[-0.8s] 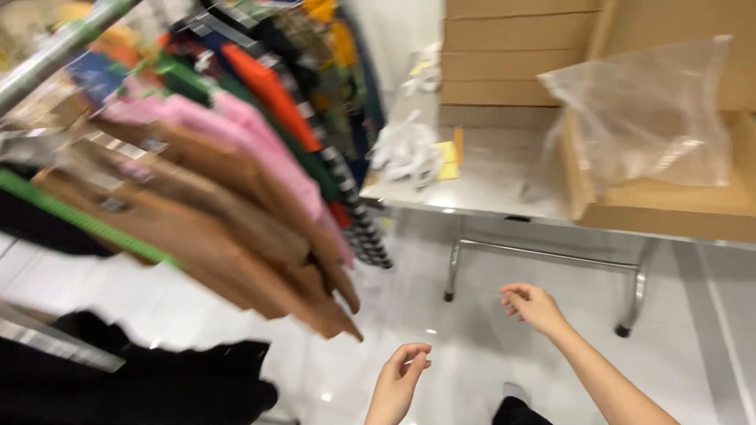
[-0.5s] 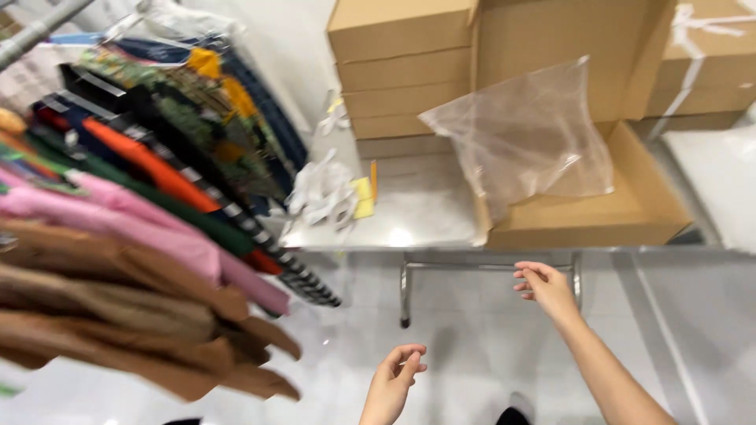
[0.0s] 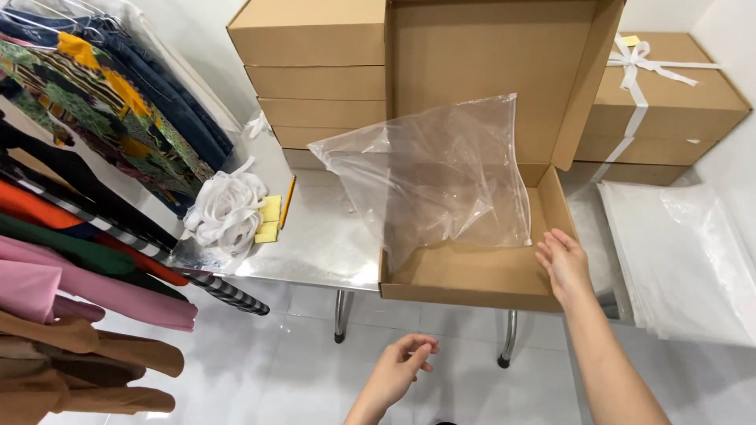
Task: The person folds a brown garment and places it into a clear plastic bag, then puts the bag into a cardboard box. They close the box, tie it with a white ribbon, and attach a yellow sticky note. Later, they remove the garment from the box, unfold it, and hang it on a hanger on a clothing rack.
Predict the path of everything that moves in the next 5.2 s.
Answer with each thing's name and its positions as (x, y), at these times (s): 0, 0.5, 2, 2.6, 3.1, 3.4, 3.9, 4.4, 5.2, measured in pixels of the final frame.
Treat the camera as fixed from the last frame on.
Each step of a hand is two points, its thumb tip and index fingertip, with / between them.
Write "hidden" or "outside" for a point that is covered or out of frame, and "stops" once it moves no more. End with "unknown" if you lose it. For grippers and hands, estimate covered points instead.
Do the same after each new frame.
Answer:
clear plastic zip bag: (435, 177) (444, 186) (564, 254) (479, 258) (492, 277) (483, 291) (495, 297) (504, 296) (495, 301)
left hand: (426, 346)/(437, 347) (453, 312)/(462, 315) (477, 256)/(485, 255) (338, 294)/(352, 298) (345, 306)/(355, 314) (332, 324)/(344, 333) (353, 279)/(354, 297) (353, 273)/(361, 285) (361, 266)/(364, 272)
right hand: (548, 238)/(551, 231) (525, 227)/(532, 242) (669, 357)/(658, 352) (600, 317)/(592, 315) (618, 321)/(616, 321) (607, 341)/(602, 339) (632, 318)/(624, 327) (638, 324)/(630, 321) (615, 312)/(606, 309)

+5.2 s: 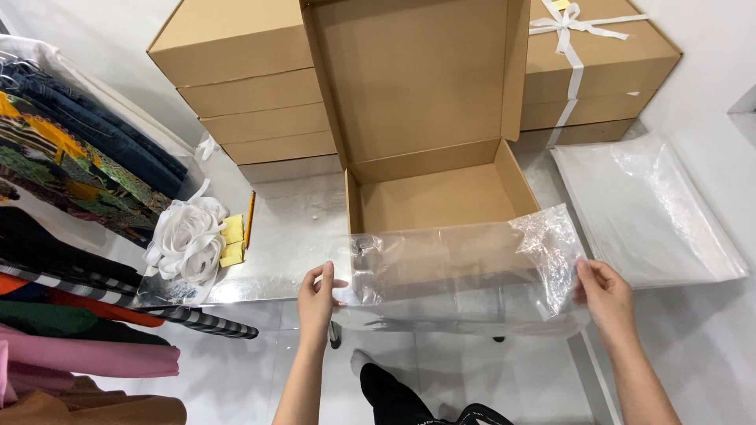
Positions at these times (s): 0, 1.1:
clear plastic zip bag: (461, 274) (445, 244)
left hand: (329, 263)/(334, 268) (298, 237)/(279, 224)
right hand: (580, 265)/(572, 264) (585, 218)/(581, 227)

